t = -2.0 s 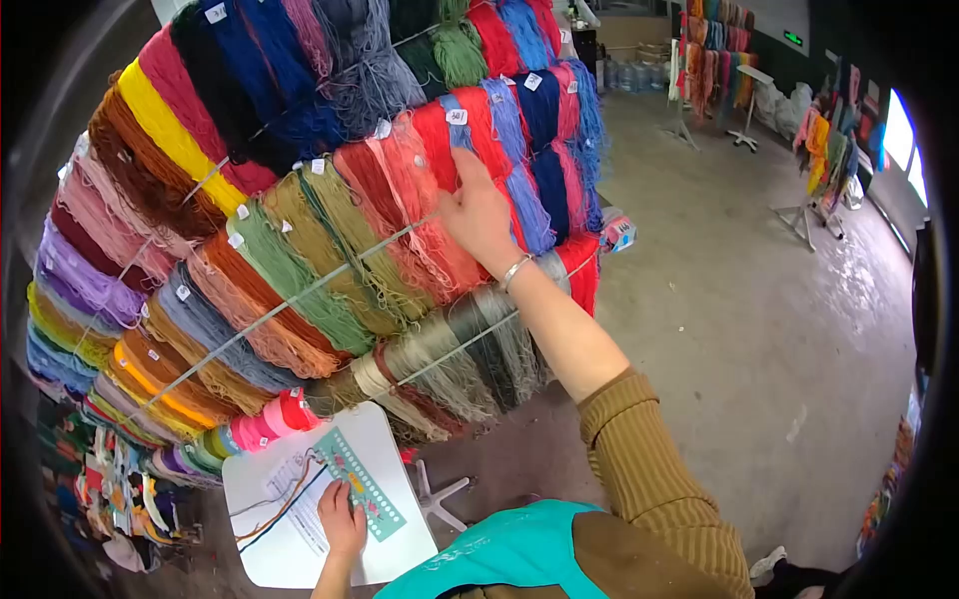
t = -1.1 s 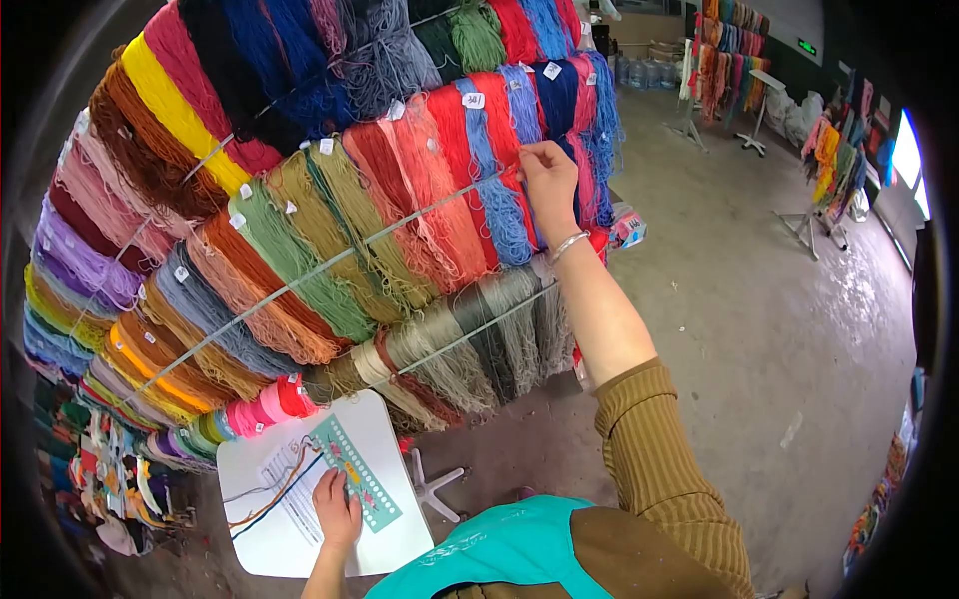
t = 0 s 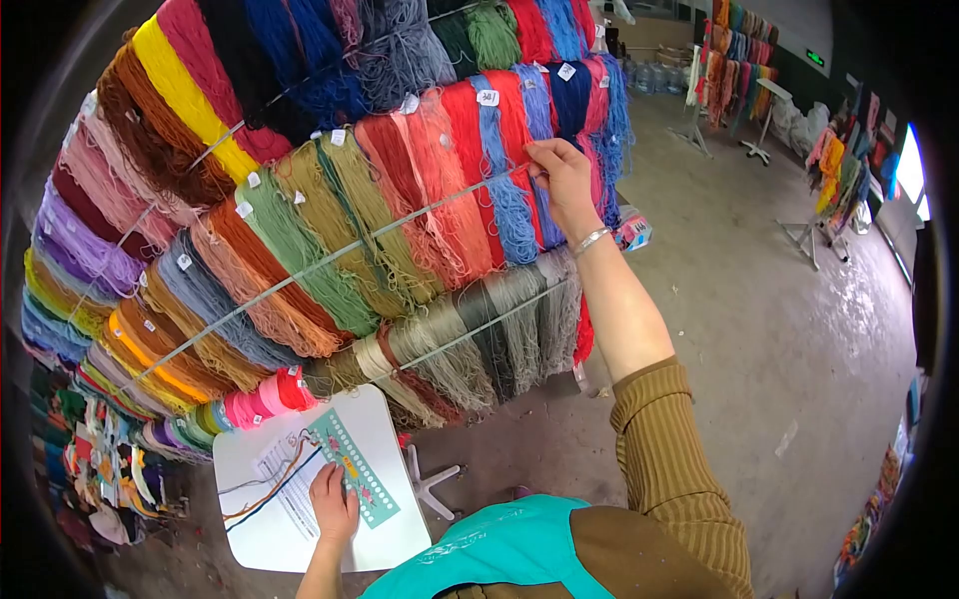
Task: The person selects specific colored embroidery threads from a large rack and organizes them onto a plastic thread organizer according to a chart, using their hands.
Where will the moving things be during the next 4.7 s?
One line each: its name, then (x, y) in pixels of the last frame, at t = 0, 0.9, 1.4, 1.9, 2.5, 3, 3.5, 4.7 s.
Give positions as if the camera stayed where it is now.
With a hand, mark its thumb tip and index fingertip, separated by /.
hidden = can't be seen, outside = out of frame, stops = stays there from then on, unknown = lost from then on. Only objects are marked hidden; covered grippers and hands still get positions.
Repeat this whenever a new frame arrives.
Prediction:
red embroidery thread bunch: hidden (527, 152) (585, 398) (603, 420) (540, 183) (542, 195) (537, 192) (524, 433)
right hand: (530, 148)/(529, 148) (530, 143)/(524, 144) (596, 458)/(595, 454) (597, 317)/(601, 327) (532, 163)/(543, 160) (535, 164)/(535, 164) (531, 165)/(529, 168) (501, 457)/(504, 456)

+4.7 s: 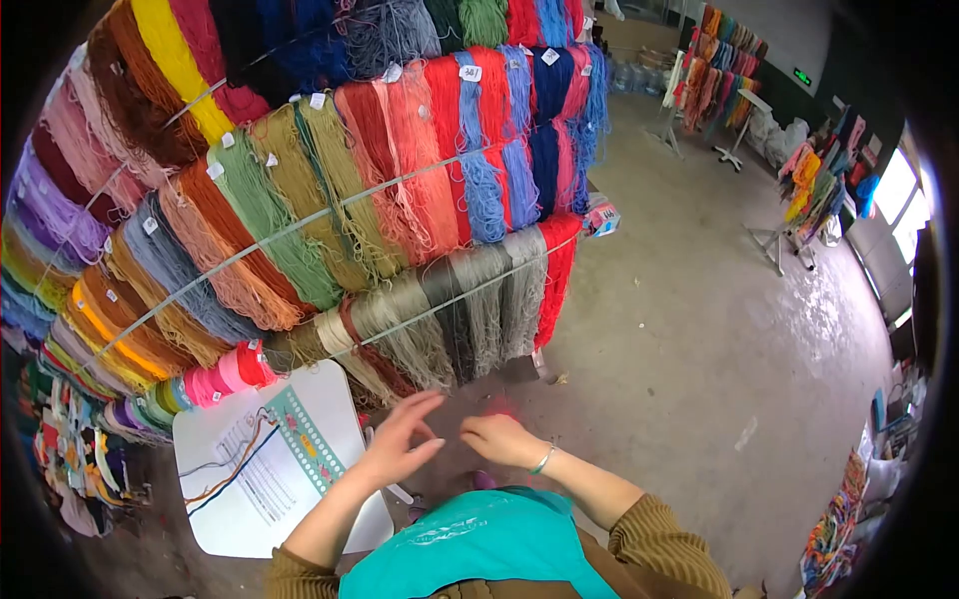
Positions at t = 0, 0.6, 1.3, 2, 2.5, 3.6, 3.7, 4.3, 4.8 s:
red embroidery thread bunch: (487, 412) (390, 383) (307, 451) (249, 447) (246, 431) (251, 435) (244, 441) stops
left hand: (439, 441)/(441, 406) (358, 371)/(368, 379) (301, 384)/(297, 377) (260, 426)/(261, 406) (256, 445)/(261, 436) (272, 435)/(278, 436) (263, 441)/(270, 441) (262, 429)/(273, 438) (264, 430)/(269, 433)
right hand: (464, 436)/(467, 435) (466, 374)/(464, 371) (481, 414)/(468, 396) (280, 440)/(273, 413) (273, 416)/(275, 414) (283, 425)/(283, 418) (281, 430)/(282, 420) (274, 426)/(282, 419) (272, 424)/(282, 414)

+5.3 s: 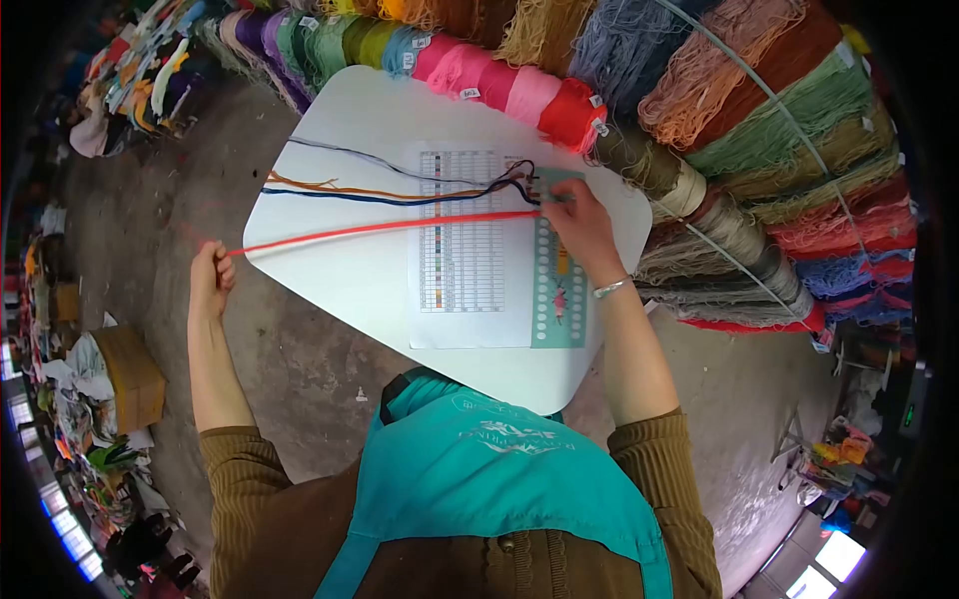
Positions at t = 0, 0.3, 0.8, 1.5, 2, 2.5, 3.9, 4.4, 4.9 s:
gray-blue embroidery thread bunch: (405, 172) (405, 172) (374, 166) (365, 174) (367, 172) (383, 181) stops
left hand: (216, 236)/(215, 257) (350, 216)/(351, 201) (438, 211)/(428, 205) (436, 199)/(438, 183) (428, 195)/(439, 175) (447, 201)/(463, 178) (499, 207)/(491, 181) stops
right hand: (547, 208)/(556, 196) (545, 212)/(553, 201) (547, 212)/(555, 206) (548, 213)/(554, 207) (551, 209)/(555, 207) (550, 208)/(555, 206) (871, 205)/(870, 200) (872, 183)/(872, 181) (881, 200)/(880, 197)

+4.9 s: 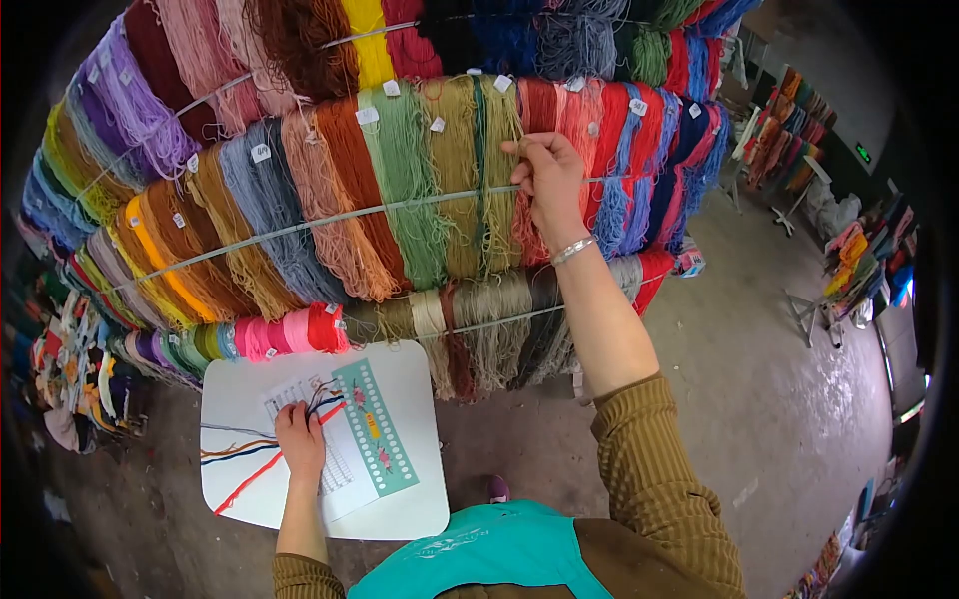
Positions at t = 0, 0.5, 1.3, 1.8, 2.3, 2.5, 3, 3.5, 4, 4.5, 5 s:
olive embroidery thread bunch: (515, 138) (517, 138) (518, 141) (541, 353) (581, 447) (545, 293) (518, 182) (533, 181) (518, 261) (557, 497) (489, 429)
right hand: (526, 142)/(525, 139) (522, 141)/(524, 139) (524, 142)/(519, 142) (552, 429)/(554, 429) (575, 370)/(584, 380) (542, 243)/(542, 238) (513, 168)/(517, 166) (533, 173)/(534, 173) (523, 280)/(519, 279) (580, 537)/(586, 531) (502, 429)/(498, 435)

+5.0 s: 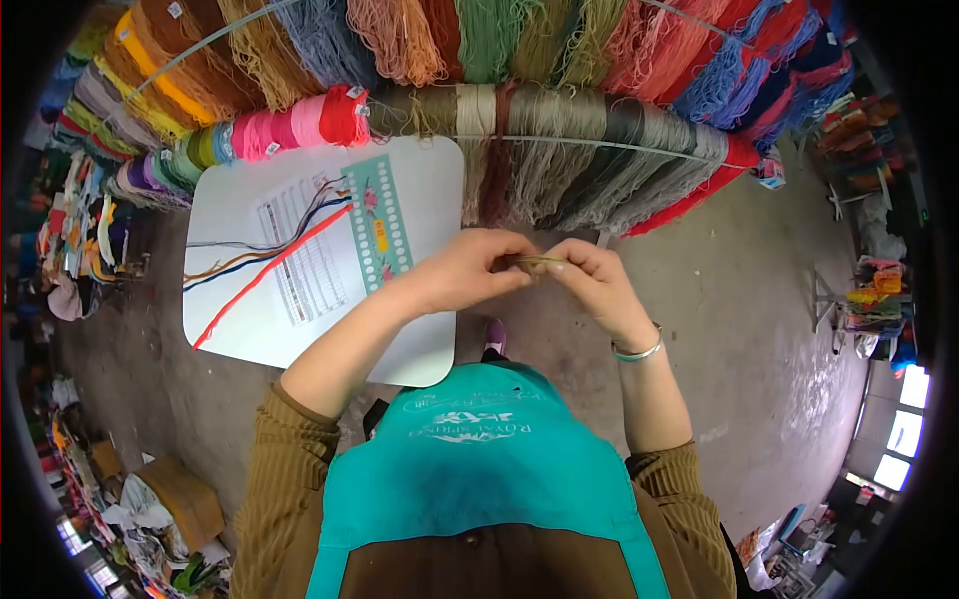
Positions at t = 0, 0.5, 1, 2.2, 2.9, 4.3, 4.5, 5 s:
olive embroidery thread bunch: (535, 262) (559, 225) (533, 258) (395, 235) (428, 206) (404, 213) (404, 203) (280, 282)
teal thread organizer card: (381, 234) (381, 234) (381, 234) (381, 234) (352, 244) (347, 240) (354, 240) (360, 247)
left hand: (528, 284)/(539, 256) (560, 197)/(565, 211) (508, 204)/(504, 199) (332, 241)/(332, 219) (346, 219)/(356, 212) (349, 214)/(352, 220) (334, 216)/(338, 221) (157, 327)/(160, 332)
right hand: (553, 266)/(544, 273) (502, 279)/(501, 263) (555, 342)/(565, 321) (351, 241)/(349, 233) (361, 208)/(362, 201) (342, 206)/(359, 198) (345, 206)/(362, 200) (354, 216)/(365, 200)

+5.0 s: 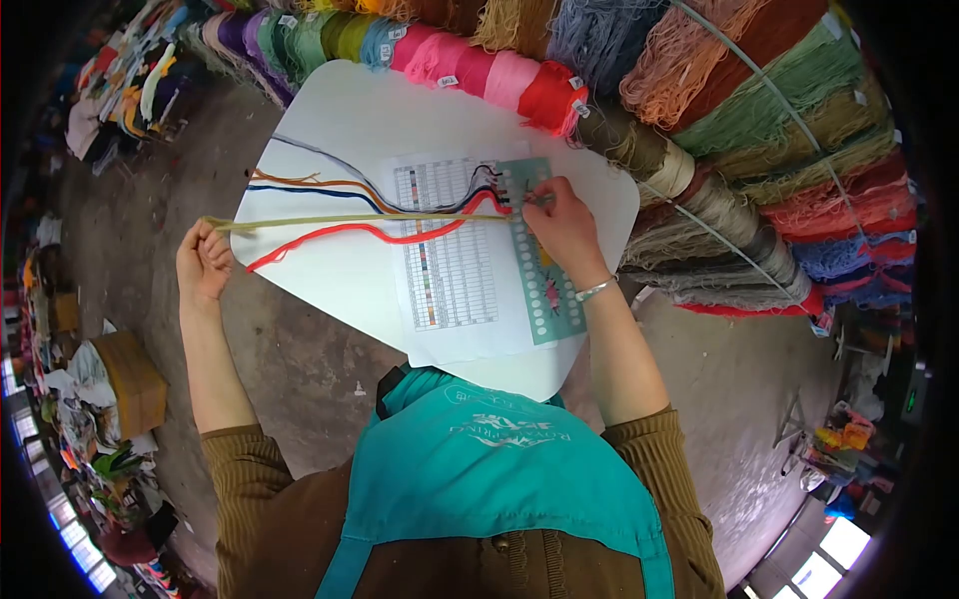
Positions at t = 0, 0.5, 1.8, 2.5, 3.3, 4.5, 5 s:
red embroidery thread bunch: (375, 231) (375, 231) (410, 136) (362, 136) stops
olive embroidery thread bunch: (360, 219) (404, 104) stops
printed paper chart: (457, 259) (457, 259) (455, 236) (426, 238) (424, 224) stops
navy embroidery thread bunch: (369, 201) (369, 201) (387, 111) stops
orange-brown embroidery thread bunch: (370, 193) (370, 193) (375, 116) stops
gray-blue embroidery thread bunch: (372, 184) (372, 184) (375, 99) stops
left hand: (202, 223)/(205, 232) (412, 270)/(416, 245) (439, 191)/(450, 163) (414, 201)/(421, 174) (410, 189)/(420, 162) unknown
right hand: (528, 210)/(540, 197) (519, 218)/(531, 200) (523, 210)/(548, 182) (532, 202)/(550, 182) (610, 138)/(614, 132) (769, 40)/(762, 35) (742, 39)/(748, 39)

